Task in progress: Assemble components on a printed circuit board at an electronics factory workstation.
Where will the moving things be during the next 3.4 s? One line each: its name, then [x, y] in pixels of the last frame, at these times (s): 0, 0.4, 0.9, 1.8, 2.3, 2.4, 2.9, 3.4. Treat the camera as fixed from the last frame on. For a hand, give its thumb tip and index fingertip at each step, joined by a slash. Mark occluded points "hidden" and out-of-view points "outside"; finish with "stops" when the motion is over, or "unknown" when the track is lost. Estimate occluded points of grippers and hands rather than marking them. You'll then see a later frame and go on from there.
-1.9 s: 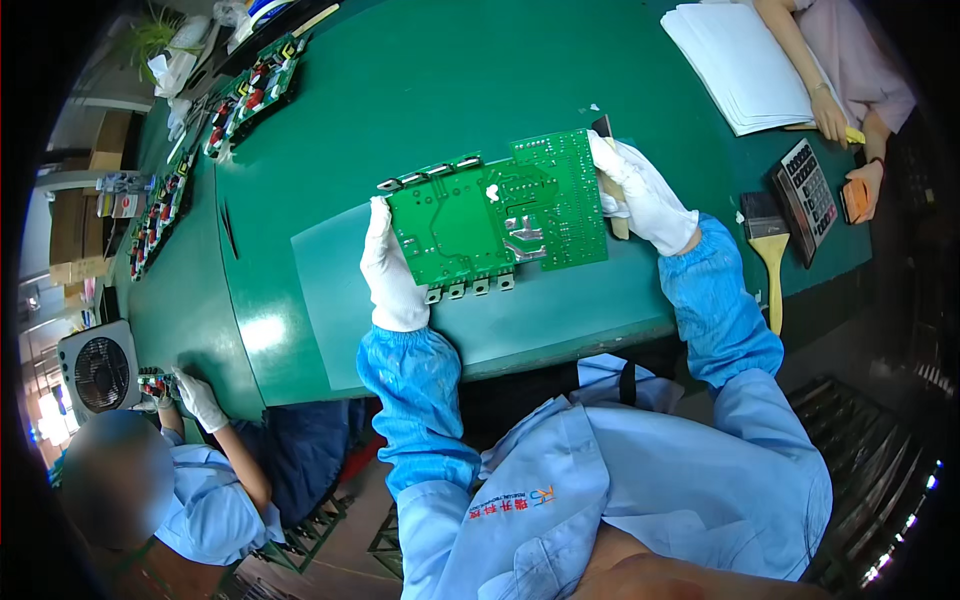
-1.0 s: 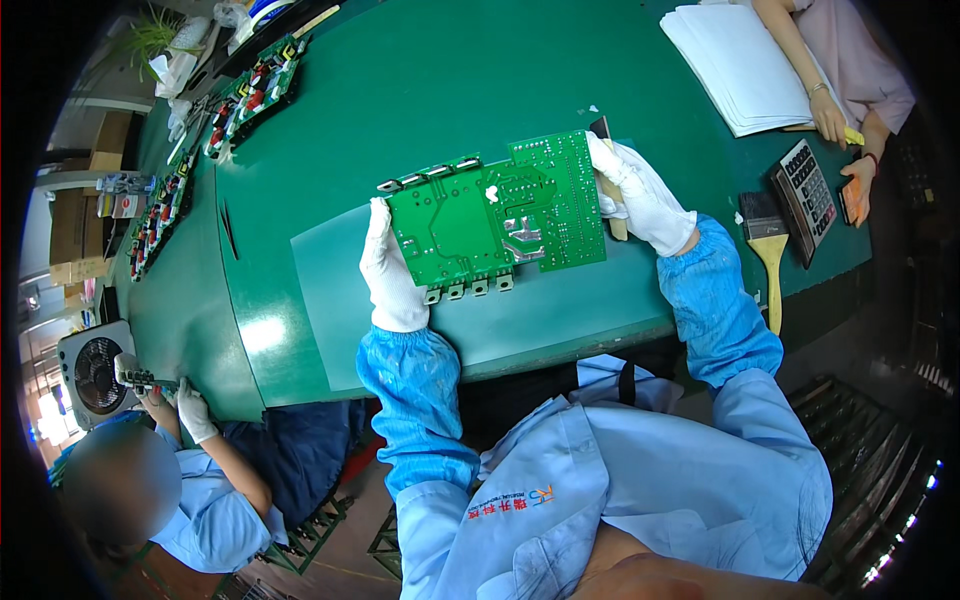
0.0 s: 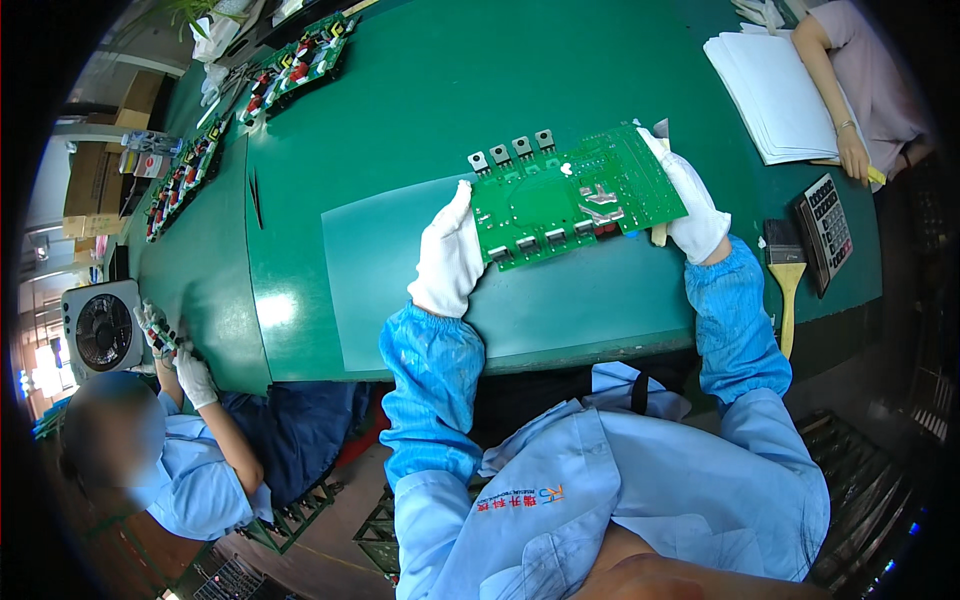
green printed circuit board: [574, 196] [573, 201] [569, 210] [570, 210] [562, 207] [557, 205] [554, 188] [549, 180]
small blade tool with tape-wrapped handle: [662, 180] [666, 151] [665, 183] [660, 182] [658, 183] [655, 184] stops
left hand: [461, 183]/[502, 177] [460, 184]/[498, 174] [454, 230]/[503, 197] [452, 234]/[507, 208] [448, 211]/[497, 185] [445, 195]/[485, 174] [459, 190]/[479, 165] [445, 177]/[476, 166]
right hand: [659, 135]/[624, 147] [657, 134]/[626, 145] [668, 140]/[621, 135] [651, 139]/[613, 148] [648, 138]/[608, 149] [640, 140]/[608, 153] [643, 131]/[638, 167] [637, 137]/[609, 151]

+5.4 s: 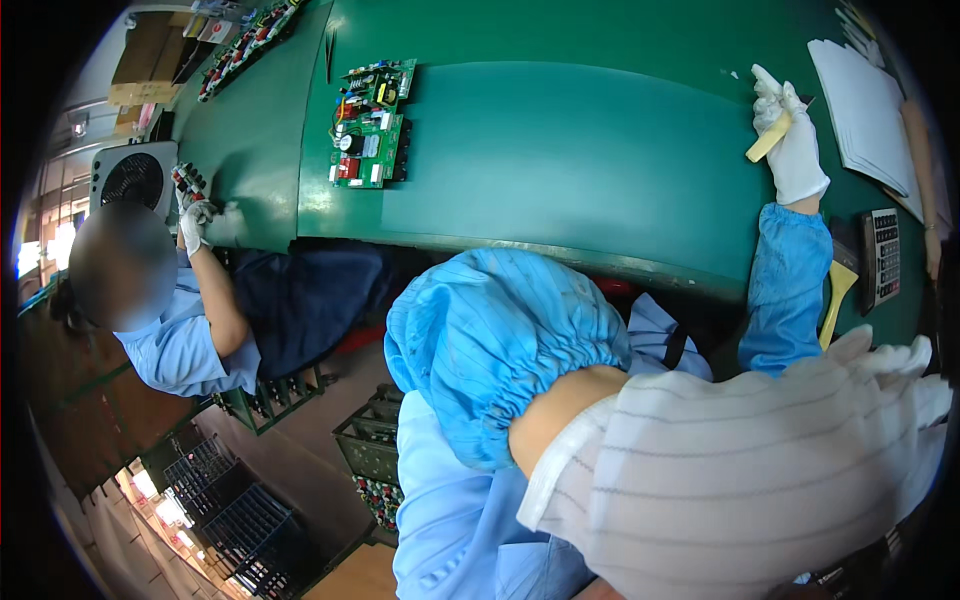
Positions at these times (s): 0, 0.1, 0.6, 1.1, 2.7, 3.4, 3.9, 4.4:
green printed circuit board: outside outside outside outside outside [592, 97] [592, 97] [618, 119]
small blade tool with tape-wrapped handle: [775, 132] [780, 135] [774, 131] [899, 252] [717, 91] [781, 196] [746, 230] [728, 206]
left hand: [787, 494]/[891, 430] [789, 491]/[891, 424] [707, 268]/[732, 166] [749, 284]/[771, 217] outside [675, 223]/[702, 208] [706, 283]/[725, 304] [629, 175]/[635, 147]

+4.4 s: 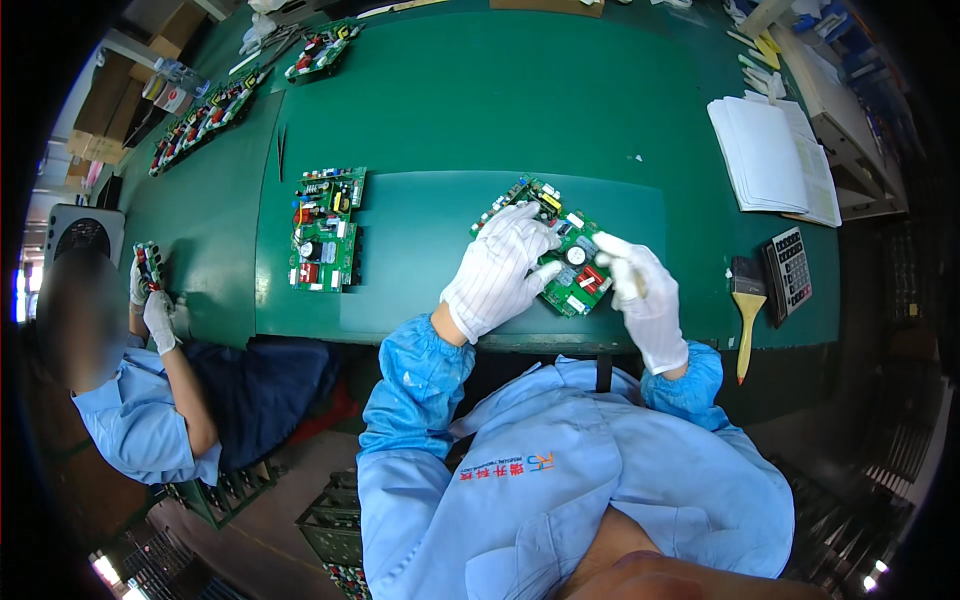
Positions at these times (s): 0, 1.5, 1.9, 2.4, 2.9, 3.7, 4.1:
small blade tool with tape-wrapped handle: [636, 280] [596, 275] [604, 275] [628, 263] [637, 263] [630, 296] [637, 292]
left hand: [553, 267]/[557, 244] [547, 261]/[560, 252] [562, 259]/[571, 250] [562, 254]/[557, 251] [587, 276]/[581, 265] [582, 272]/[580, 275] [584, 272]/[584, 266]
right hand: [611, 267]/[607, 237] [579, 275]/[580, 237] [581, 270]/[583, 242] [606, 255]/[592, 240] [598, 262]/[597, 259] [614, 274]/[612, 250] [616, 268]/[616, 248]

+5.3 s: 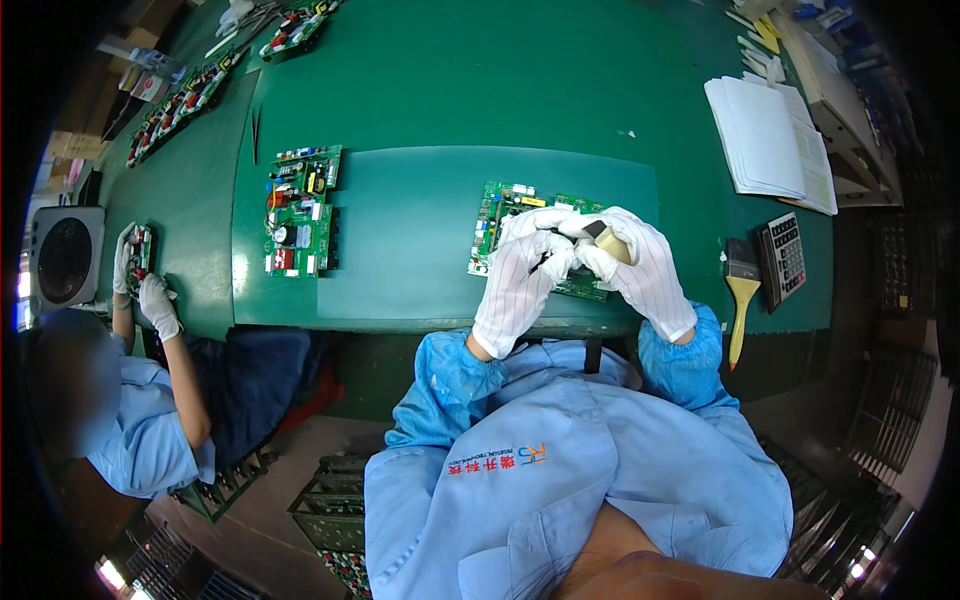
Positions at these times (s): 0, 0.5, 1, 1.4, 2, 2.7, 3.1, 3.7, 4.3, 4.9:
green printed circuit board: [547, 240] [548, 239] [546, 240] [547, 240] [545, 240] [571, 231] stops
small blade tool with tape-wrapped handle: [609, 243] [622, 214] [591, 231] [590, 234] [648, 268] [657, 227] stops
left hand: [569, 256]/[567, 252] [561, 251]/[570, 254] [565, 253]/[575, 266] [569, 258]/[577, 268] [434, 219]/[455, 198] [461, 208]/[493, 187] [459, 211]/[492, 183] stops
right hand: [587, 257]/[584, 224] [612, 219]/[608, 196] [601, 241]/[602, 226] [606, 240]/[609, 232] [626, 234]/[623, 247] [642, 200]/[629, 196] [644, 200]/[631, 196] [643, 201]/[633, 205] [643, 202]/[635, 207] unknown

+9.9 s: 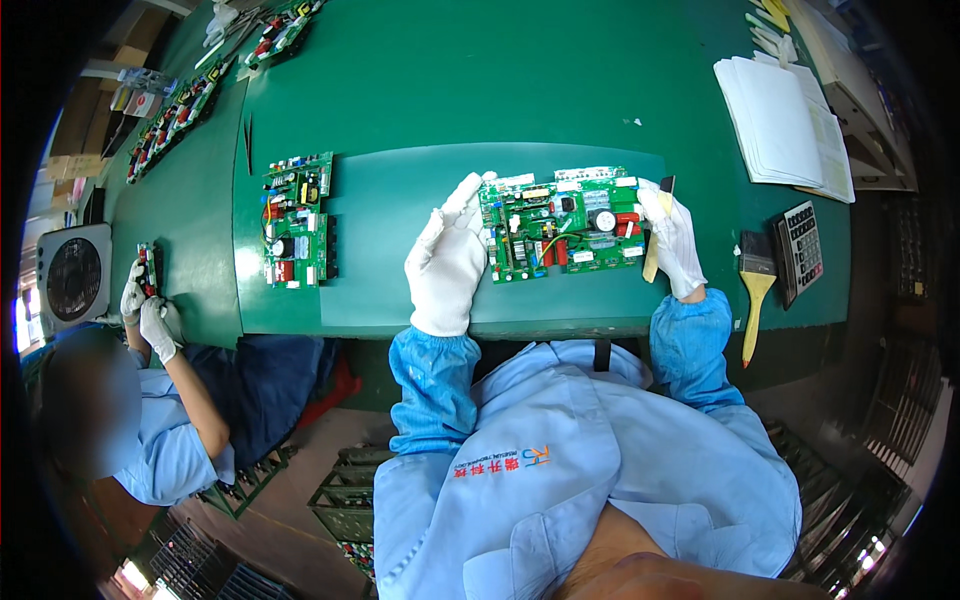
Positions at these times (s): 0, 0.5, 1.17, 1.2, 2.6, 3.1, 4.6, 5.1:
green printed circuit board: [564, 223] [564, 224] [565, 224] [565, 224] [564, 227] [558, 220] [575, 159] [574, 161]
left hand: [431, 211]/[478, 180] [429, 210]/[477, 177] [431, 210]/[478, 177] [431, 210]/[478, 176] [430, 211]/[475, 180] [468, 226]/[449, 177] [460, 117]/[516, 115] [457, 122]/[514, 120]
right hand: [646, 193]/[631, 189] [646, 190]/[631, 190] [648, 191]/[635, 192] [647, 191]/[635, 192] [647, 193]/[636, 194] [637, 188]/[630, 190] [655, 141]/[638, 119] [655, 141]/[639, 121]

